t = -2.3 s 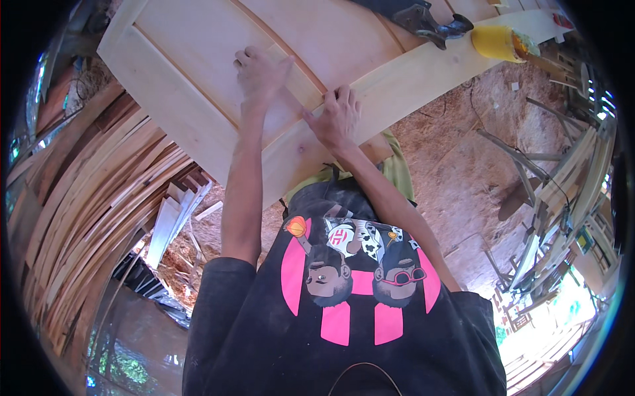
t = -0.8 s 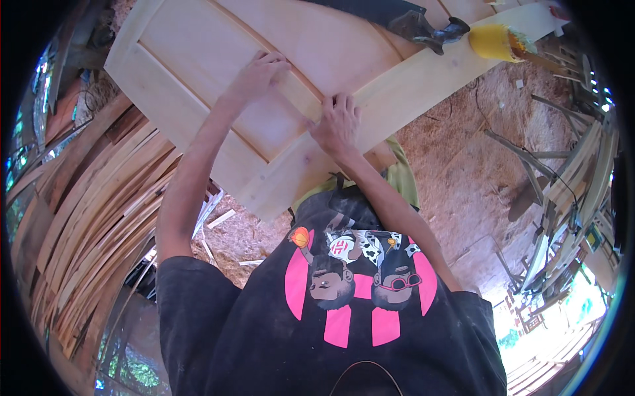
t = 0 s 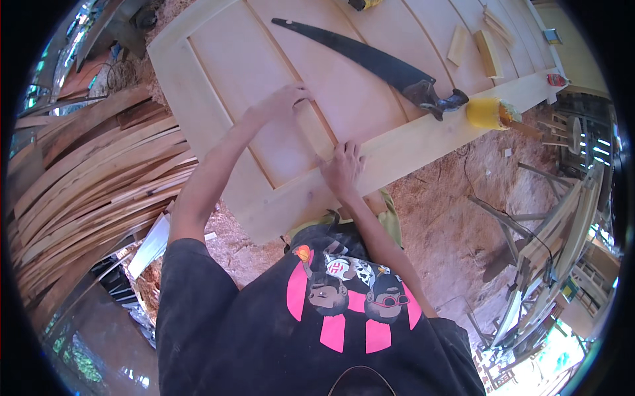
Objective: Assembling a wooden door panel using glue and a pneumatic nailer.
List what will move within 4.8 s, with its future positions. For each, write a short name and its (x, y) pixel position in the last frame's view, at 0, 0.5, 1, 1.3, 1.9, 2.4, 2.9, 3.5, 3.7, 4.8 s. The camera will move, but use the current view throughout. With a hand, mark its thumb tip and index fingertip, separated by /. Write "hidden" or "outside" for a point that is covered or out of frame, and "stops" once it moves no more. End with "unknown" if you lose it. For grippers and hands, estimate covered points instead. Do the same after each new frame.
left hand: (295, 111)/(312, 99) (290, 113)/(311, 105) (295, 116)/(314, 104) (304, 116)/(305, 100) (302, 105)/(304, 96) (298, 101)/(298, 99) (298, 105)/(300, 103) (289, 118)/(310, 107) (288, 116)/(310, 108) (302, 147)/(289, 126)
right hand: (320, 160)/(339, 149) (320, 164)/(337, 151) (335, 163)/(346, 153) (337, 159)/(341, 153) (341, 156)/(348, 152) (336, 157)/(342, 153) (327, 162)/(341, 154) (320, 165)/(337, 153) (318, 164)/(335, 153) (329, 147)/(337, 143)

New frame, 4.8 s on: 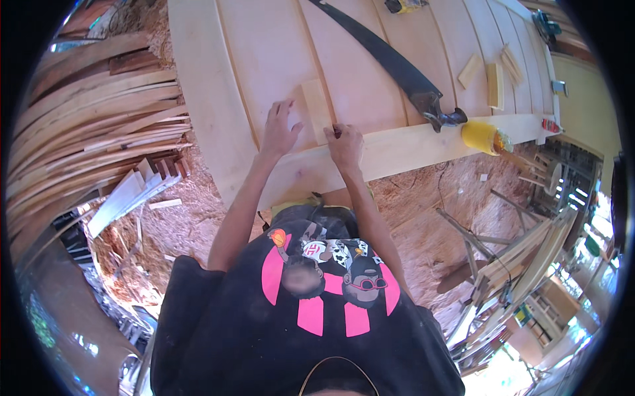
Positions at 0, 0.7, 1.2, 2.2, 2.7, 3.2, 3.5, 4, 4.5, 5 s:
left hand: (300, 124)/(292, 100) (302, 105)/(303, 85) (305, 98)/(304, 77) (312, 136)/(292, 120) (315, 155)/(296, 143) (309, 164)/(290, 150) (317, 145)/(297, 128) (299, 158)/(275, 144) (286, 157)/(260, 146) (279, 155)/(255, 146)
right hand: (326, 130)/(335, 129) (325, 134)/(333, 133) (328, 141)/(335, 133) (372, 138)/(372, 131) (342, 125)/(335, 114) (362, 131)/(358, 112) (345, 156)/(332, 136) (412, 87)/(415, 77) (485, 82)/(494, 86) (547, 103)/(549, 109)

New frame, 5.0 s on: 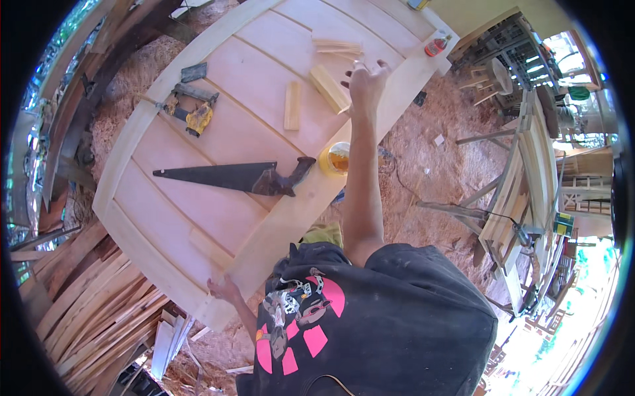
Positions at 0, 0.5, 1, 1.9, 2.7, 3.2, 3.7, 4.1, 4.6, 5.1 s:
left hand: (226, 276)/(207, 280) (225, 275)/(207, 278) (222, 259)/(201, 261) (218, 246)/(200, 252) stops
right hand: (357, 63)/(377, 59) (423, 66)/(449, 63) (306, 90)/(302, 82) (241, 220)/(243, 215) (242, 220)/(244, 211) (244, 220)/(245, 212) (246, 221)/(247, 212) (247, 220)/(249, 212) (257, 212)/(257, 205) (255, 215)/(255, 207)

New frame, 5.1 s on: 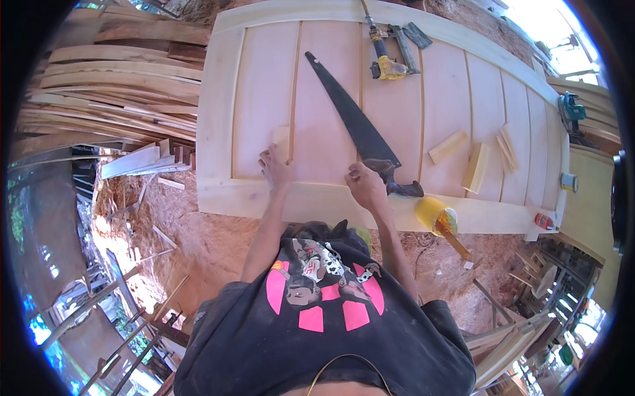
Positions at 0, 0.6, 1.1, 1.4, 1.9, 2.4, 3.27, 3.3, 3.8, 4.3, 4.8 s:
short flat wooden piece: (282, 148) (282, 148) (282, 155) (282, 155) (282, 155) (282, 155) (282, 155) (282, 155) (282, 155) (291, 152) (295, 149)
yellow pneumatic nailer: (390, 62) (390, 62) (387, 62) (393, 69) (278, 114) (215, 206) (215, 209) (217, 209) (297, 166) (288, 132) (290, 130)
left hand: (289, 162)/(276, 146) (293, 163)/(278, 149) (254, 177)/(238, 173) (251, 172)/(238, 167) (295, 150)/(256, 123) (229, 212)/(226, 195) (228, 218)/(223, 201) (229, 218)/(225, 201) (264, 188)/(254, 176) (300, 156)/(280, 144) (301, 157)/(289, 143)
right hand: (348, 177)/(352, 170) (375, 132)/(380, 127) (378, 60)/(394, 55) (385, 59)/(387, 63) (294, 90)/(289, 85) (244, 169)/(220, 153) (237, 204)/(216, 191) (239, 203)/(218, 191) (320, 168)/(300, 152) (309, 134)/(297, 124) (310, 129)/(299, 121)

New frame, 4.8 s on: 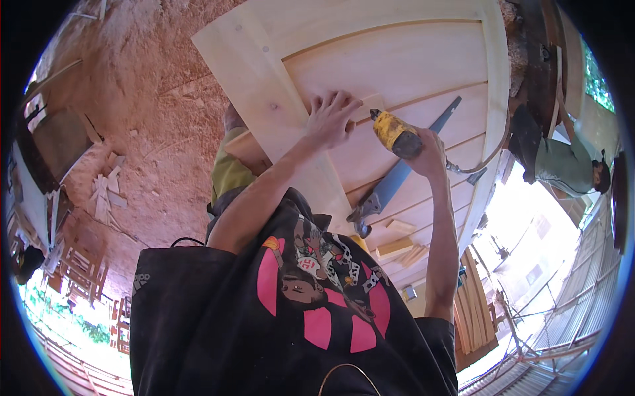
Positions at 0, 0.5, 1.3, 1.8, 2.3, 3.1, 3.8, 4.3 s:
short flat wooden piece: (353, 113) (352, 113) (350, 112) (358, 104) (342, 102) (349, 112) stops
yellow pneumatic nailer: (400, 136) (400, 136) (394, 191) (387, 185) (367, 175) (365, 178) stops
left hand: (348, 124)/(359, 105) (348, 126)/(358, 106) (349, 120)/(364, 96) (351, 111)/(366, 82) (347, 95)/(360, 75) (302, 101)/(343, 82) (312, 102)/(352, 89) (311, 105)/(350, 91)
right hand: (400, 147)/(403, 129) (399, 146)/(404, 128) (392, 198)/(394, 176) (387, 194)/(389, 174) (369, 187)/(373, 177) (366, 189)/(369, 179) stops

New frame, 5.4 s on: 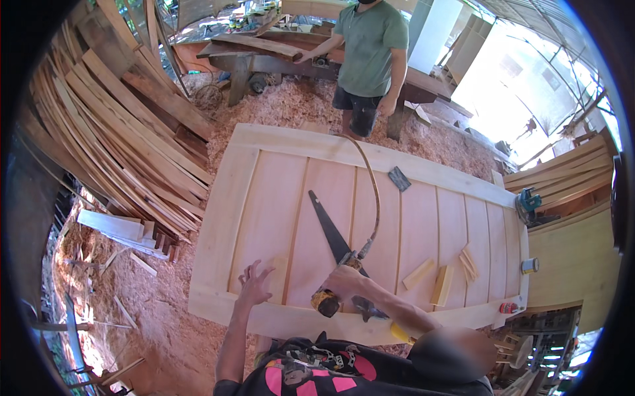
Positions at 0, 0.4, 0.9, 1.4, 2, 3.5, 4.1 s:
yellow pneumatic nailer: (330, 295) (333, 289) (319, 276) (307, 268) (304, 254) hidden hidden
left hand: (269, 297)/(273, 271) (270, 287)/(259, 265) (290, 291)/(271, 275) (281, 302)/(263, 286) (294, 280)/(275, 267) (273, 267)/(275, 247) (277, 272)/(283, 255)
right hand: (339, 298)/(333, 291) (342, 291)/(331, 283) (325, 278)/(313, 269) (313, 271)/(301, 263) (310, 258)/(302, 252) (333, 256)/(335, 247) (288, 266)/(288, 254)

